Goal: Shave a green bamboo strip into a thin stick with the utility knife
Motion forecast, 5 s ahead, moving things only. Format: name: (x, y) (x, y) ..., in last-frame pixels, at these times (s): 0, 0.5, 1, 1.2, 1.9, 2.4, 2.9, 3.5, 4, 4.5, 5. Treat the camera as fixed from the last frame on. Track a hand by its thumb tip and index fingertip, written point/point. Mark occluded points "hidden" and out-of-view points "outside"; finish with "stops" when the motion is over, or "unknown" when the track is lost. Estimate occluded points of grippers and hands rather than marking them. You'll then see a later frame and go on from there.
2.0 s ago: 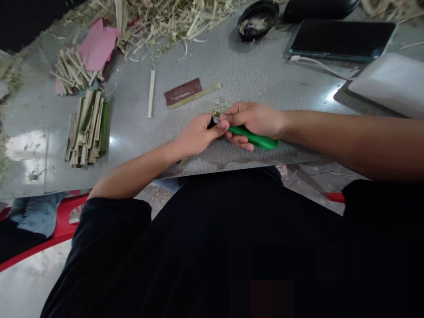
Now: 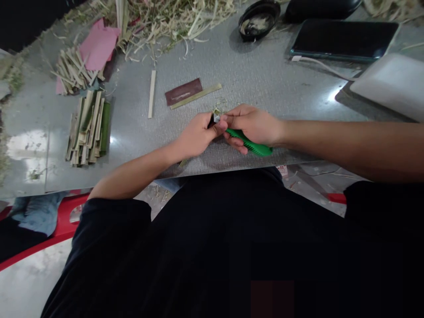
right hand: (201, 117)/(228, 135) (204, 118)/(228, 134) (204, 115)/(226, 131) (204, 116)/(229, 134) (202, 112)/(230, 133) (206, 114)/(228, 133) (209, 112)/(232, 132) (212, 124)/(228, 136) (208, 124)/(228, 138) (209, 126)/(228, 137) (206, 119)/(228, 136)

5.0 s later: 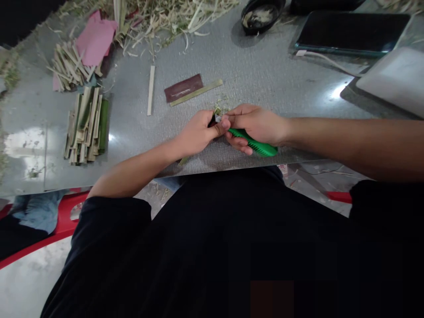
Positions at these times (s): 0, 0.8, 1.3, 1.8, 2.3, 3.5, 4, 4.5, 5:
left hand: (240, 121)/(214, 134) (238, 120)/(212, 133) (234, 120)/(212, 135) (234, 118)/(212, 135) (236, 119)/(214, 135) (239, 116)/(216, 136) (234, 120)/(211, 134) (236, 117)/(214, 132) (233, 112)/(212, 135)
right hand: (207, 116)/(229, 134) (206, 116)/(230, 136) (204, 114)/(229, 135) (206, 112)/(228, 132) (207, 118)/(228, 133) (205, 107)/(229, 131) (205, 113)/(230, 134) (204, 105)/(230, 132) (203, 103)/(227, 129)

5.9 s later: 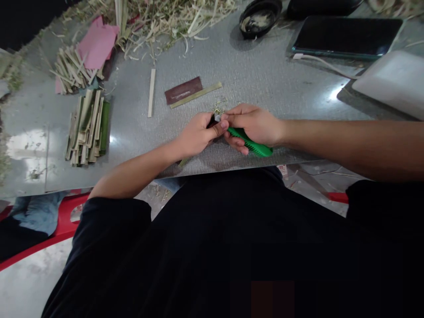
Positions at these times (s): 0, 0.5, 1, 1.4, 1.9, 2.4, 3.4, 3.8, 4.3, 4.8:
green utility knife: (242, 135) (243, 136) (242, 136) (240, 135) (240, 135) (242, 136) (240, 133) (239, 111) (244, 103) (245, 133)
green bamboo strip: (211, 122) (210, 122) (210, 121) (211, 120) (211, 119) (210, 122) (210, 118) (210, 122) (204, 128) (210, 121)
left hand: (235, 122)/(213, 134) (238, 120)/(213, 134) (235, 116)/(213, 135) (236, 116)/(213, 135) (234, 117)/(212, 135) (238, 120)/(211, 135) (240, 115)/(208, 131) (223, 136)/(214, 131) (217, 126)/(209, 129) (242, 121)/(218, 134)
right hand: (206, 115)/(228, 135) (207, 116)/(226, 133) (205, 114)/(228, 135) (205, 113)/(227, 133) (205, 114)/(228, 134) (204, 117)/(228, 135) (212, 92)/(229, 124) (207, 116)/(222, 114) (214, 103)/(229, 107) (213, 126)/(224, 134)

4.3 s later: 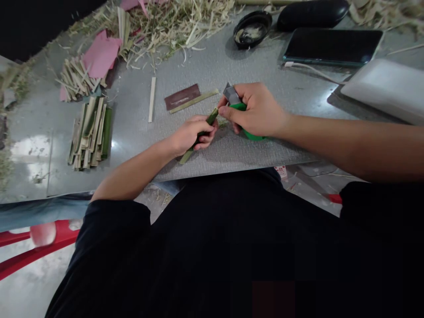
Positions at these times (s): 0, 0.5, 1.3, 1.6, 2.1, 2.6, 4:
green utility knife: (239, 109) (242, 137) (240, 138) (236, 137) (241, 138) stops
green bamboo strip: (202, 132) (207, 125) stops
left hand: (214, 130)/(207, 133) (238, 125)/(215, 137) (237, 118)/(215, 136) (234, 115)/(213, 137) (237, 120)/(211, 137) (235, 117)/(213, 137) (234, 122)/(214, 137)
right hand: (211, 109)/(226, 112) (211, 131)/(221, 137) (204, 128)/(223, 137) (202, 121)/(223, 133) (205, 130)/(226, 138) stops

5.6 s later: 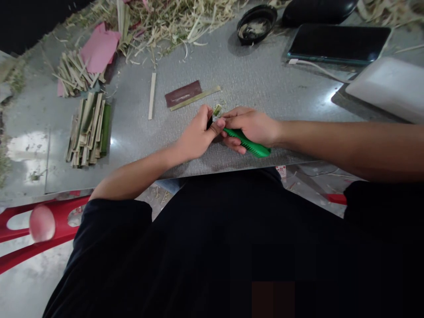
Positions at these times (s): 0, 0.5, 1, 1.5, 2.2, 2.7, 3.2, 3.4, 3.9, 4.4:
right hand: (208, 124)/(224, 133) (212, 127)/(225, 134) (214, 127)/(226, 134) (212, 121)/(225, 131) (213, 111)/(225, 125) (212, 132)/(229, 138) (206, 126)/(227, 135) (207, 130)/(227, 138) (208, 128)/(226, 136) (201, 128)/(229, 139)

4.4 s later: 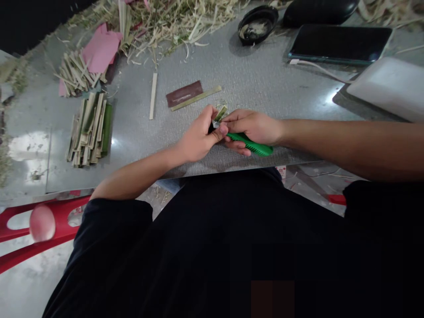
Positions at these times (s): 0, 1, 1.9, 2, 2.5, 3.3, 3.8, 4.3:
right hand: (202, 128)/(229, 138) (212, 124)/(227, 134) (212, 126)/(226, 133) (210, 128)/(227, 135) (207, 125)/(226, 132) (207, 125)/(226, 132) (213, 126)/(225, 133) (206, 122)/(224, 131)

